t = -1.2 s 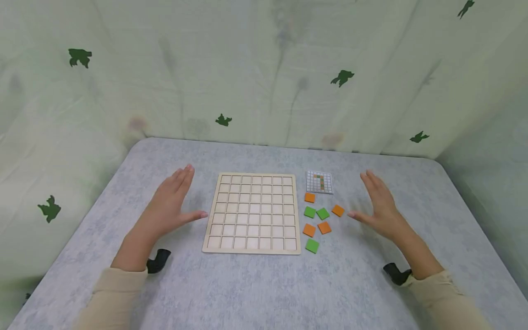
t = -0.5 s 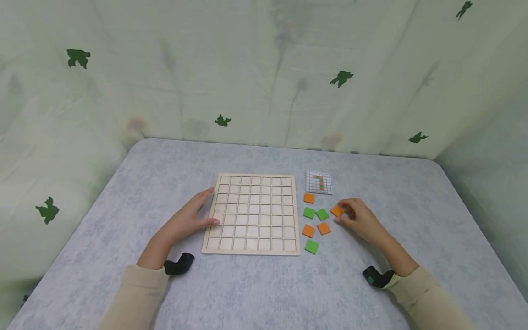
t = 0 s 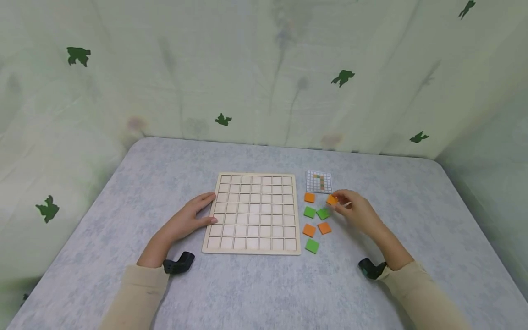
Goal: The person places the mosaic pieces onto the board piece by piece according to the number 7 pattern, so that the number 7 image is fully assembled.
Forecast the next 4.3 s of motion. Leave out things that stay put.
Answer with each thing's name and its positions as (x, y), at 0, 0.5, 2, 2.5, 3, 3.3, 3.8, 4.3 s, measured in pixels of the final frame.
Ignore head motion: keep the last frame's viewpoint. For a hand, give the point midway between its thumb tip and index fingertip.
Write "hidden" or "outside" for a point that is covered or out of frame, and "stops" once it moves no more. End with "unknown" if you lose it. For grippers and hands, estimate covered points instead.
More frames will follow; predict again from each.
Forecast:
orange square tile: (332, 201) (278, 175) (245, 188) stops
green square tile: (309, 213) (309, 213) (309, 213) (309, 213) (309, 213) (308, 207) (267, 181) (257, 185)
right hand: (324, 201) (271, 176) (250, 175) (294, 192) (301, 214) (299, 207) (261, 180) (249, 184)

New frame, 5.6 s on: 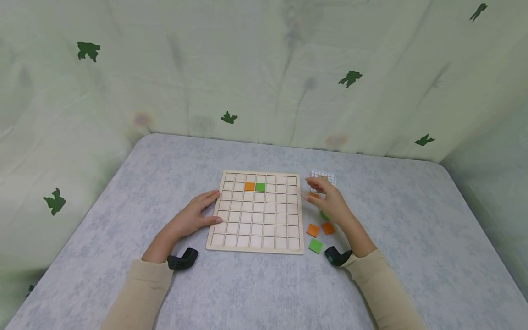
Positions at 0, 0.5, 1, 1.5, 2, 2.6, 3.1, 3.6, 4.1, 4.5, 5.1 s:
orange square tile: (315, 195) (313, 197) (306, 186) (273, 178) (271, 188) stops
green square tile: (324, 216) (324, 216) (324, 216) (324, 216) (324, 216) (324, 216) (324, 216) (327, 214) (322, 205) (291, 185) (273, 196)
right hand: (297, 188) (304, 198) (296, 186) (265, 177) (262, 187) (273, 177) (309, 199) (316, 213) (311, 205) (281, 185) (263, 195)

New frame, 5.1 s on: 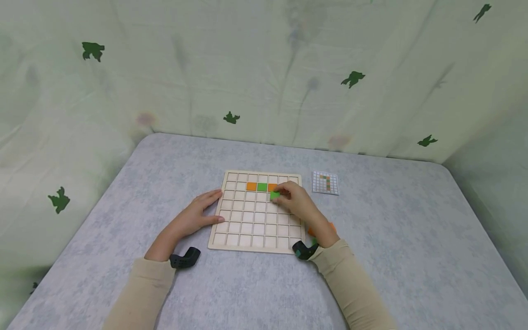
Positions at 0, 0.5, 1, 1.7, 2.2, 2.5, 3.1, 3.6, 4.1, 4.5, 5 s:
orange square tile: (310, 232) (310, 232) (310, 232) (310, 232) (313, 228) (303, 215) (273, 207) stops
right hand: (265, 195) (262, 197) (277, 188) (305, 227) (303, 229) (293, 216) (264, 206) (264, 206) (293, 217) (307, 243) (305, 244)

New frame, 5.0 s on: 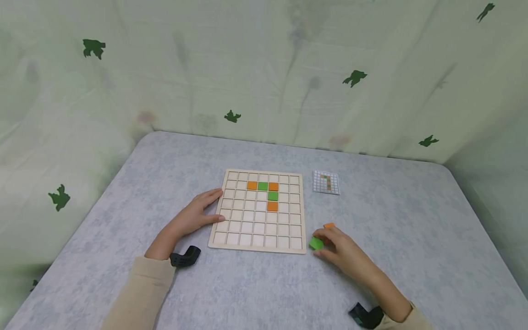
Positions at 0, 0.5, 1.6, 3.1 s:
green square tile: (316, 243) (290, 217) (272, 217) (272, 217)
orange square tile: (329, 225) (329, 225) (329, 225) (317, 217)
right hand: (306, 244) (282, 217) (271, 210) (307, 219)

